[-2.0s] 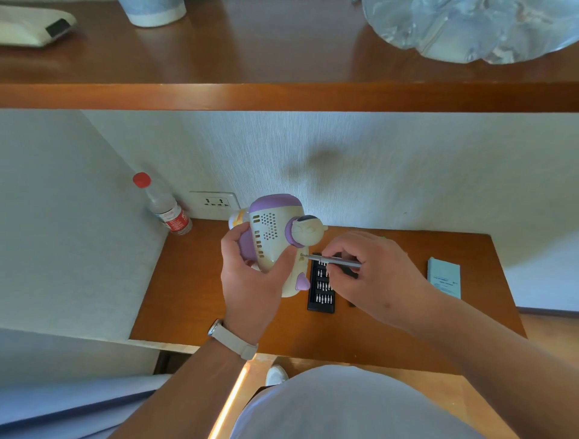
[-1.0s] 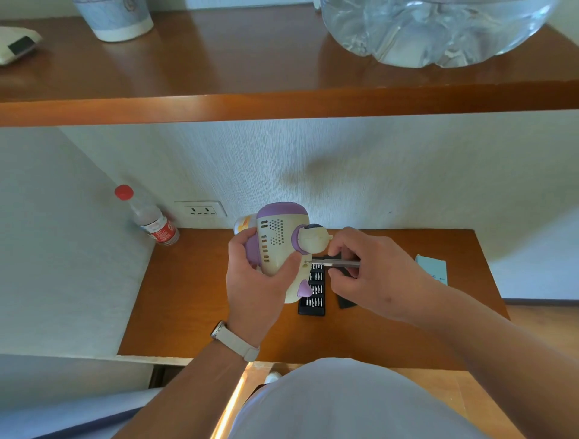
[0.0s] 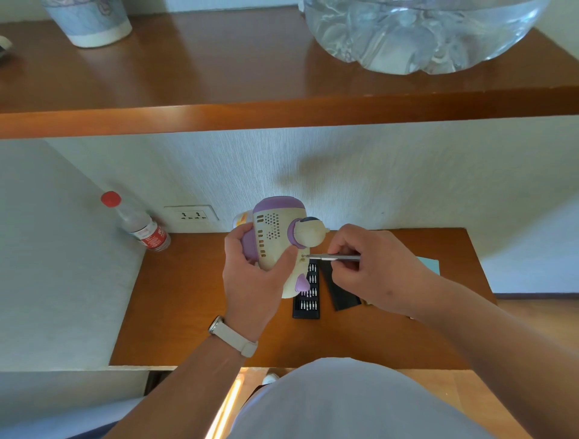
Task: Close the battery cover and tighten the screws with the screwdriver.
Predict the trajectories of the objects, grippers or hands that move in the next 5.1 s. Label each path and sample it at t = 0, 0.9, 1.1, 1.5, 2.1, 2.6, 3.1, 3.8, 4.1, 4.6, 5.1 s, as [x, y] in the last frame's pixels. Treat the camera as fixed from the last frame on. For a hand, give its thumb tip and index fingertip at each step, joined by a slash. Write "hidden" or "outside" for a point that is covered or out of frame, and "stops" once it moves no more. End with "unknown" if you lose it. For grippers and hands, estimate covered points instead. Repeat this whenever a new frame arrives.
white and purple toy: [279, 242] [279, 230] [274, 225] [270, 219] [271, 212] [269, 211] [256, 218] [245, 222] [248, 222] [262, 224] [267, 232]
silver screwdriver: [334, 257] [331, 247] [327, 242] [321, 236] [325, 230] [327, 227] [314, 234] [304, 238] [306, 238] [321, 242] [323, 250]
left hand: [295, 250]/[257, 228] [294, 241]/[257, 218] [289, 237]/[253, 213] [286, 230]/[250, 207] [287, 224]/[249, 200] [285, 225]/[247, 200] [275, 230]/[236, 205] [267, 234]/[229, 209] [269, 232]/[231, 208] [284, 234]/[247, 208] [287, 240]/[251, 213]
right hand: [333, 263]/[333, 261] [327, 250]/[331, 250] [318, 240]/[328, 248] [318, 241]/[317, 236] [322, 235]/[322, 228] [317, 226]/[323, 229] [308, 237]/[310, 236] [300, 243]/[297, 239] [299, 237]/[306, 244] [318, 248]/[316, 245] [313, 258]/[317, 250]

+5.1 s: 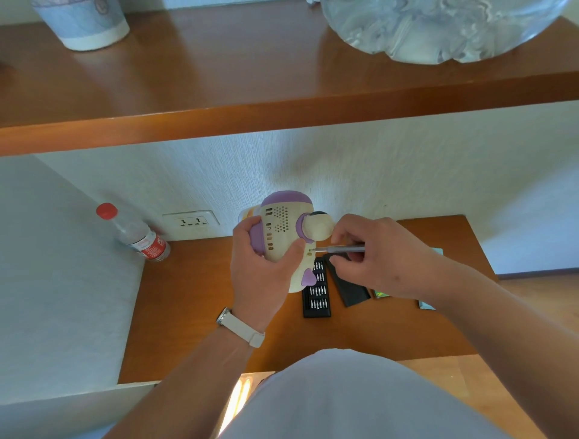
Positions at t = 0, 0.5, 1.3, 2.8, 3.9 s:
white and purple toy: [286, 235] [273, 240] [258, 244] [242, 278] [241, 284]
silver screwdriver: [341, 249] [327, 252] [309, 259] [323, 285] [325, 259]
left hand: [301, 241]/[264, 216] [286, 245]/[247, 222] [268, 251]/[231, 227] [254, 278]/[226, 266] [327, 262]/[337, 258]
right hand: [332, 257]/[335, 249] [315, 250]/[322, 255] [299, 255]/[312, 268] [331, 287]/[330, 298] [335, 264]/[335, 284]

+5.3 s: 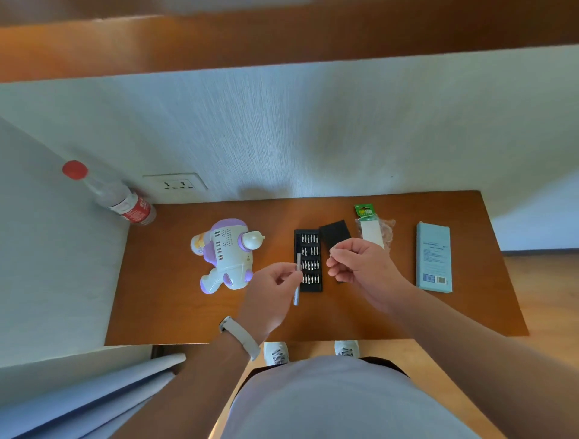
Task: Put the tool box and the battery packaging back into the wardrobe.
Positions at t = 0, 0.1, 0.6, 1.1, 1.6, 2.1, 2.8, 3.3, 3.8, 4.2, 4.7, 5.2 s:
silver screwdriver: [298, 279] [293, 272] [296, 258] [298, 255] [298, 256] [299, 256] [294, 262] [291, 255] [282, 254] [281, 249] [303, 239] [332, 241]
black screwdriver bit tray: [308, 261] [308, 261] [308, 261] [308, 261] [308, 261] [309, 261] [304, 261] [301, 252] [290, 250] [290, 245] [313, 237] [343, 239]
black tool box sleeve: [335, 235] [335, 235] [335, 235] [335, 235] [335, 235] [335, 235] [335, 235] [342, 249] [338, 248] [340, 253] [377, 252] [413, 254]
left hand: [297, 269]/[303, 267] [292, 266]/[299, 262] [296, 261]/[293, 257] [301, 258]/[293, 255] [295, 257]/[290, 254] [292, 258]/[292, 255] [295, 257]/[292, 254] [293, 249]/[287, 245] [283, 247]/[277, 244] [284, 243]/[277, 239] [306, 234]/[300, 229] [336, 234]/[327, 231]
right hand: [332, 253]/[328, 255] [330, 259]/[326, 260] [316, 251]/[314, 253] [309, 250]/[308, 254] [310, 248]/[322, 246] [310, 250]/[323, 256] [308, 251]/[317, 251] [342, 242]/[352, 233] [330, 255]/[347, 238] [333, 250]/[334, 239] [374, 250]/[362, 235] [423, 225]/[390, 230]

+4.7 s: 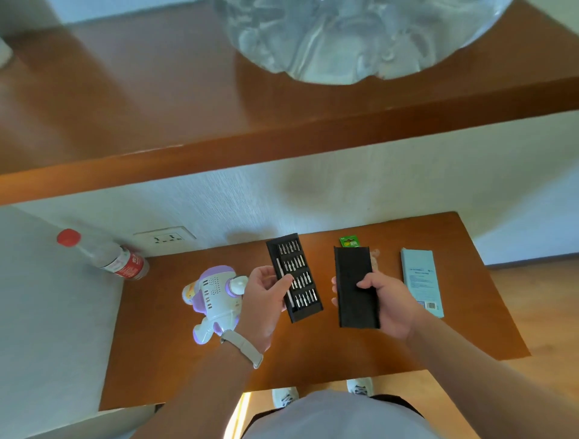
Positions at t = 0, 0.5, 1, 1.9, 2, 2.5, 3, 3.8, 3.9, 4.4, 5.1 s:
silver screwdriver: [285, 281] [313, 281] [322, 275] [312, 272] [310, 273] [301, 283] [300, 293] [303, 308] [302, 309] [284, 309] hidden
black screwdriver bit tray: [295, 278] [324, 277] [331, 266] [308, 254] [306, 257] [296, 265] [297, 277] [294, 293] [293, 294] [273, 294] hidden
black tool box sleeve: [356, 287] [386, 286] [398, 289] [381, 298] [379, 300] [355, 296] [368, 295] [380, 284] [379, 284] [344, 283] [306, 291]
left hand: [288, 276]/[282, 272] [315, 274]/[307, 271] [321, 265]/[313, 262] [301, 256]/[290, 256] [299, 258]/[287, 258] [297, 270]/[285, 269] [290, 275]/[274, 258] [279, 282]/[266, 268] [278, 282]/[265, 269] [278, 282]/[259, 267] [293, 284]/[278, 269]
right hand: [354, 285]/[343, 270] [395, 257]/[367, 264] [385, 300]/[378, 266] [370, 323]/[369, 272] [368, 326]/[366, 273] [342, 323]/[343, 272] [356, 319]/[350, 271] [395, 274]/[401, 251] [391, 274]/[397, 257] [356, 270]/[367, 255] [322, 283]/[331, 261]

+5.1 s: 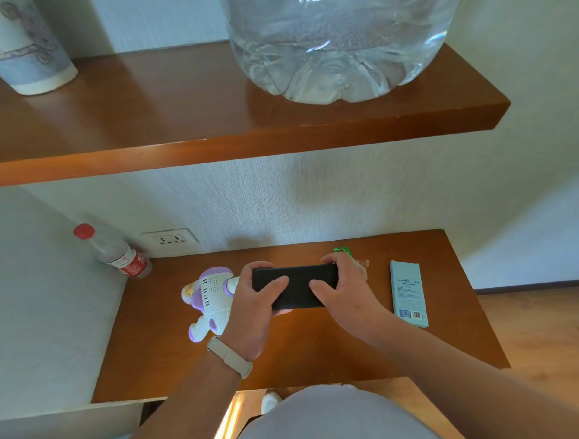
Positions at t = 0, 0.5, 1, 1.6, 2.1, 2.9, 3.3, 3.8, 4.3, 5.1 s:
black tool box sleeve: [296, 286] [308, 280] [318, 276] [300, 285] [287, 289] [299, 290] [314, 290] [321, 289] [337, 286] [339, 283]
green and white battery packaging: [348, 256] [348, 256] [348, 256] [348, 256] [333, 262] [344, 247] [346, 241] [361, 255] [374, 249] [386, 242]
left hand: [285, 279]/[272, 265] [285, 266]/[280, 254] [317, 274]/[311, 258] [300, 284]/[296, 273] [287, 288]/[282, 277] [297, 288]/[293, 278] [312, 275]/[316, 275] [329, 278]/[326, 270] [338, 274]/[337, 267] [343, 272]/[340, 265]
right hand: [310, 279]/[320, 260] [325, 277]/[325, 277] [327, 284]/[330, 285] [357, 300]/[365, 297] [346, 303]/[364, 296] [350, 291]/[354, 284] [337, 287]/[341, 280] [340, 292]/[349, 287] [399, 288]/[405, 283] [390, 301]/[418, 287]

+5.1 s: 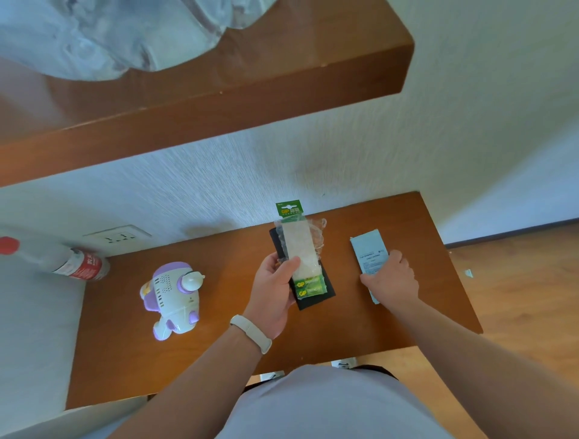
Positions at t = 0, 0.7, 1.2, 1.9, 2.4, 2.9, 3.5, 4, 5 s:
black tool box sleeve: [295, 272] [317, 274] [358, 263] [418, 348] outside outside outside outside hidden
green and white battery packaging: [301, 250] [320, 254] [368, 240] [447, 335] outside outside outside hidden hidden
light blue cardboard box: [373, 261] [381, 268] [442, 269] outside outside hidden hidden hidden hidden
left hand: [297, 259]/[295, 251] [319, 265]/[314, 255] [364, 252]/[362, 241] [431, 338]/[441, 328] outside outside outside unknown
right hand: [360, 277]/[389, 259] [378, 268]/[385, 256] [438, 270]/[446, 256] outside outside unknown

